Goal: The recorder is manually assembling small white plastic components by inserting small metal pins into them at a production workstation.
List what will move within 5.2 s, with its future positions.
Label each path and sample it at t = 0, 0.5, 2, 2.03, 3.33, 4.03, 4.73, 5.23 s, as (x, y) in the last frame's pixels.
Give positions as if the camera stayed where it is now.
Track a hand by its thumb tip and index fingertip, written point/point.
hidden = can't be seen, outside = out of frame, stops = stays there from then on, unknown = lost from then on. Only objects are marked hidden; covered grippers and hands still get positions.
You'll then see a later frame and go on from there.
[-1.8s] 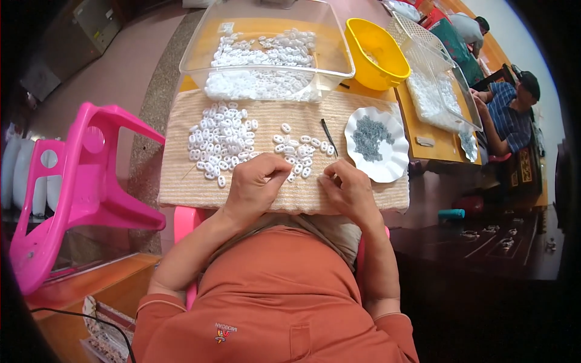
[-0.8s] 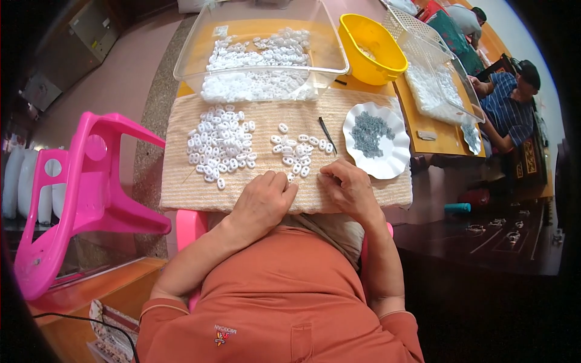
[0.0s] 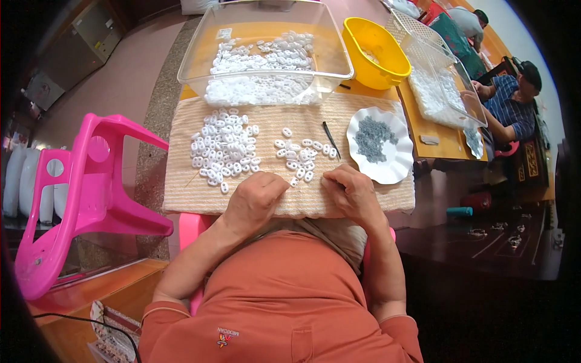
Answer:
small white plastic insert: (294, 181) (294, 181) (255, 167) (255, 167) (288, 194) stops
left hand: (281, 191)/(285, 187) (283, 187)/(285, 183) (255, 172)/(253, 166) (255, 172)/(254, 166) (281, 197)/(284, 187) stops
right hand: (329, 182)/(330, 177) (331, 181)/(331, 175) (293, 187)/(286, 183) (293, 187)/(286, 184) (299, 194)/(296, 190) (298, 196)/(295, 192) (295, 198)/(293, 196) (294, 199)/(290, 194)

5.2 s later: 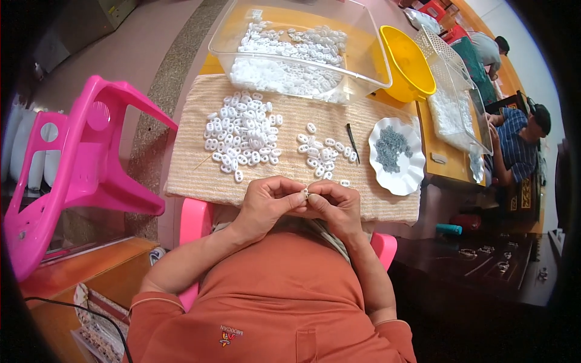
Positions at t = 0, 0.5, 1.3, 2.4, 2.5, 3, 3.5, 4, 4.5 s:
white oval two-hole plastic shell: (344, 182) (344, 182) (344, 182) (343, 188) (343, 189) (344, 188) (334, 188) (330, 192) (328, 193)
right hand: (311, 198)/(307, 192) (315, 197)/(308, 191) (312, 198)/(307, 194) (346, 191)/(347, 186) (346, 194)/(345, 186) (342, 197)/(343, 183) (331, 201)/(331, 183) (329, 207)/(327, 190) (327, 207)/(325, 190)

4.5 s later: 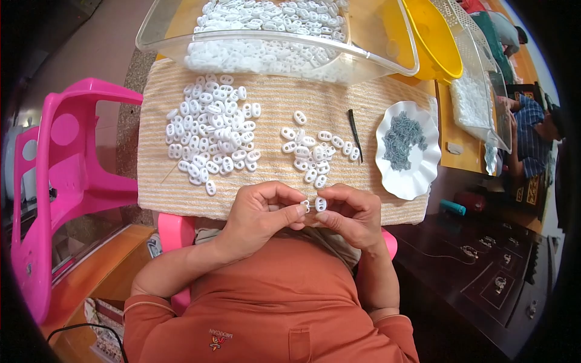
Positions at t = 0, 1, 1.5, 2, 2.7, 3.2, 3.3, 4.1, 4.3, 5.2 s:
small white plastic insert: hidden hidden (306, 209) (305, 210) (304, 211) (303, 211) (303, 212) (305, 213) (305, 212) (304, 226)
white oval two-hole plastic shell: (320, 204) (316, 208) (315, 209) (314, 210) (311, 212) (311, 212) (311, 213) (311, 214) (311, 213) (308, 229)
right hand: (321, 215)/(318, 194) (319, 218)/(316, 198) (317, 220)/(314, 198) (315, 221)/(312, 198) (314, 223)/(310, 198) (312, 225)/(309, 201) (312, 226)/(309, 202) (311, 227)/(308, 205) (311, 226)/(307, 203) (306, 239)/(302, 217)

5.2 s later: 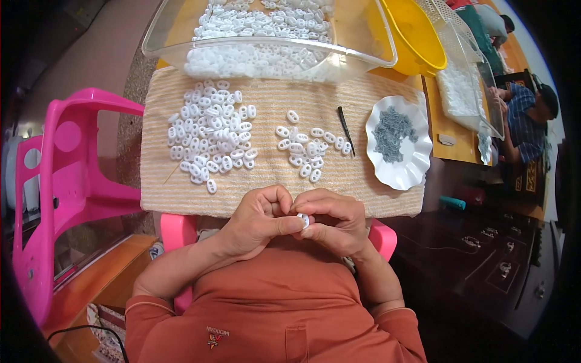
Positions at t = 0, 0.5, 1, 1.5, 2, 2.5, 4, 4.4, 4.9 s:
small white plastic insert: hidden hidden hidden hidden hidden (314, 161) (303, 213) stops
left hand: (300, 221)/(289, 212) (296, 218)/(289, 213) (295, 216)/(295, 212) (297, 217)/(293, 212) (295, 211)/(293, 208) (294, 206)/(292, 204) (297, 215)/(304, 206) (298, 216)/(301, 208) (298, 217)/(299, 210)
right hand: (303, 232)/(299, 211) (307, 225)/(306, 209) (460, 59)/(463, 52) (332, 165)/(328, 158) (325, 172)/(325, 161) (324, 173)/(324, 161) (404, 164)/(407, 157) (409, 157)/(409, 149) (407, 155)/(404, 149)

